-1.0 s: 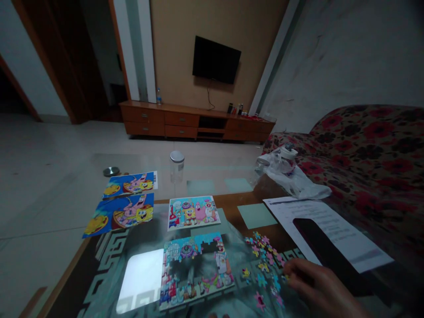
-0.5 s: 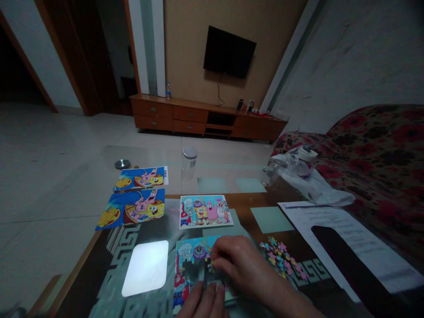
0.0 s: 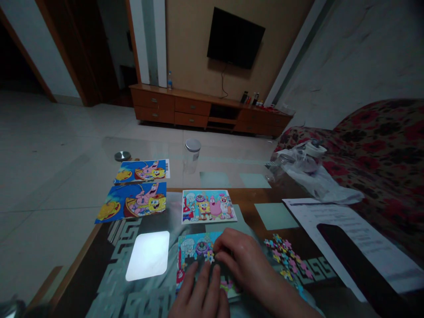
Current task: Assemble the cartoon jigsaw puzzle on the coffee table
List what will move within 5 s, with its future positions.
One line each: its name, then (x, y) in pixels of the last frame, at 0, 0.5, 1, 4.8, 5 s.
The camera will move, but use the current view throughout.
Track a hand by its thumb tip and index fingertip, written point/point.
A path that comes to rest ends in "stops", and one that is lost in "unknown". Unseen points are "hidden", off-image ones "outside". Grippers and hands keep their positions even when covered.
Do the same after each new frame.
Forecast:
yellow patterned jigsaw piece: hidden hidden hidden (251, 248) (239, 250)
right hand: (221, 254)/(214, 257) (219, 258)/(214, 261) (218, 255)/(215, 261) (253, 252)/(252, 255) (245, 254)/(243, 259)

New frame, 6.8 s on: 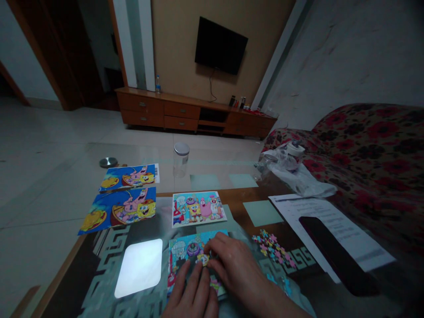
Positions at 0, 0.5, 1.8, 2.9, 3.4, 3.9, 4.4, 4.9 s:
yellow patterned jigsaw piece: (205, 259) (205, 260) (200, 248) (196, 257) (200, 261) stops
right hand: (212, 263)/(206, 258) (211, 262)/(206, 262) (206, 251)/(202, 251) (203, 252)/(199, 256) (208, 263)/(206, 261) (208, 263)/(206, 262) (210, 261)/(207, 263) (213, 260)/(208, 261)

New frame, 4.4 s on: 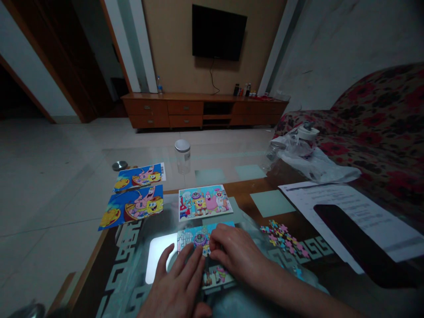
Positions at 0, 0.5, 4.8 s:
right hand: (216, 252)/(213, 254) (220, 251)/(214, 252) (217, 230)/(212, 238)

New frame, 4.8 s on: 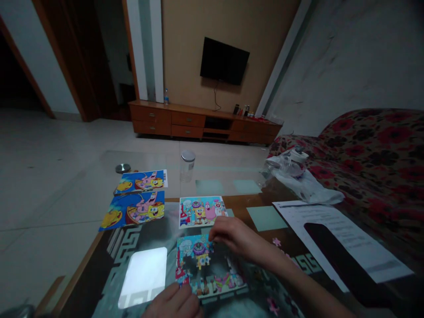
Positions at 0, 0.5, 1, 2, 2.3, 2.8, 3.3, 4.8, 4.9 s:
blue and yellow jigsaw piece: (210, 241) (189, 259) (197, 261) (193, 263) (193, 263) (191, 262) (191, 263) (190, 258) (192, 257)
right hand: (218, 238)/(213, 246) (197, 252)/(188, 262) (206, 256)/(204, 261) (199, 265)/(196, 260) (197, 266)/(197, 262) (198, 265)/(195, 260) (200, 265)/(192, 261) (197, 254)/(190, 257) (199, 252)/(192, 254)

